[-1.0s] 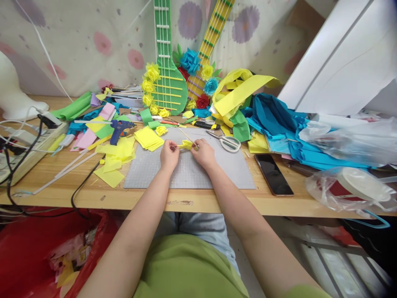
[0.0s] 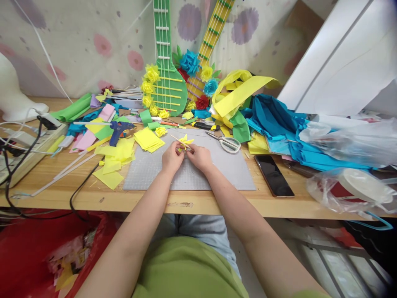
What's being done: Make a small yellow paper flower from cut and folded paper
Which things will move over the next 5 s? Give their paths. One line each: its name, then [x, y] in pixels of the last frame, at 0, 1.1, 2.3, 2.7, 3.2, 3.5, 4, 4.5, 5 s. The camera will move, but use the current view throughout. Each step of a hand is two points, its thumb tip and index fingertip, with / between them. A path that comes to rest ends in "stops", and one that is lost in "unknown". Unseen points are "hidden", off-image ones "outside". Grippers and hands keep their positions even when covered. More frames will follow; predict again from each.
thin white stick: [187, 147] [189, 147] [193, 149] stops

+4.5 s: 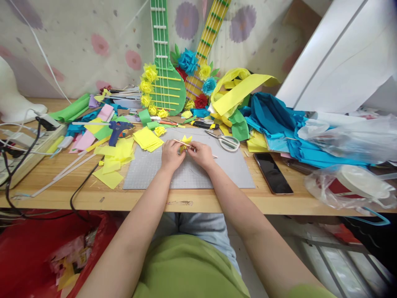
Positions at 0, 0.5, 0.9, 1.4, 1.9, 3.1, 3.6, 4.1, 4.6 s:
left hand: [183, 151]/[184, 146] [183, 150]/[184, 146] [183, 150]/[185, 146] [183, 142]/[186, 139] [184, 143]/[186, 141] [185, 148]/[183, 148] stops
right hand: [189, 149]/[187, 148] [189, 149]/[187, 148] [188, 149]/[187, 148] [191, 144]/[189, 143] [192, 144]/[189, 141] [191, 143]/[193, 146] [190, 145]/[196, 148] [186, 147]/[196, 153] [191, 143]/[195, 147]

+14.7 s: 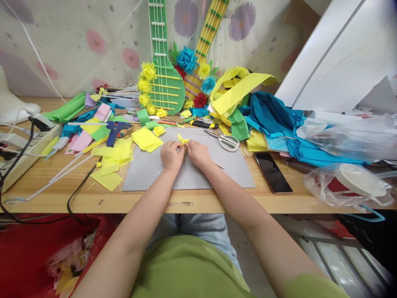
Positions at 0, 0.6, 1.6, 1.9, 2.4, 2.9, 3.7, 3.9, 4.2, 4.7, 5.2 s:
left hand: [183, 146]/[182, 148] [182, 147]/[182, 149] [172, 143]/[172, 142] [178, 144]/[178, 144] [186, 149]/[185, 147] [180, 148]/[176, 143] [180, 148]/[182, 140] [181, 148]/[186, 140] [183, 148]/[184, 141] [179, 149]/[176, 137] [183, 150]/[179, 134]
right hand: [186, 144]/[187, 146] [185, 147]/[186, 148] [194, 147]/[193, 147] [187, 150]/[188, 148] [191, 147]/[191, 147] [191, 147]/[188, 144] [187, 146]/[185, 145] [189, 144]/[187, 144] [189, 145]/[186, 144] [190, 146]/[187, 143] [186, 147]/[186, 147]

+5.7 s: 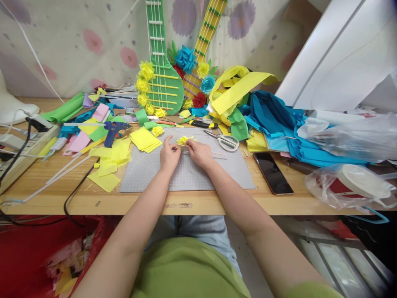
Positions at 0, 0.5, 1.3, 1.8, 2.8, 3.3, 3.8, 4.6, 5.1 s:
left hand: [180, 147]/[173, 136] [182, 147]/[178, 137] [182, 148]/[182, 143] [182, 148]/[179, 137] [184, 147]/[185, 139] [185, 146]/[183, 139] [184, 146]/[184, 140] stops
right hand: [187, 145]/[185, 145] [188, 145]/[185, 143] [185, 146]/[187, 147] [185, 144]/[189, 147] [188, 143]/[189, 146] [187, 143]/[189, 146] [187, 143]/[190, 147] [188, 145]/[191, 147] [189, 144]/[194, 147]

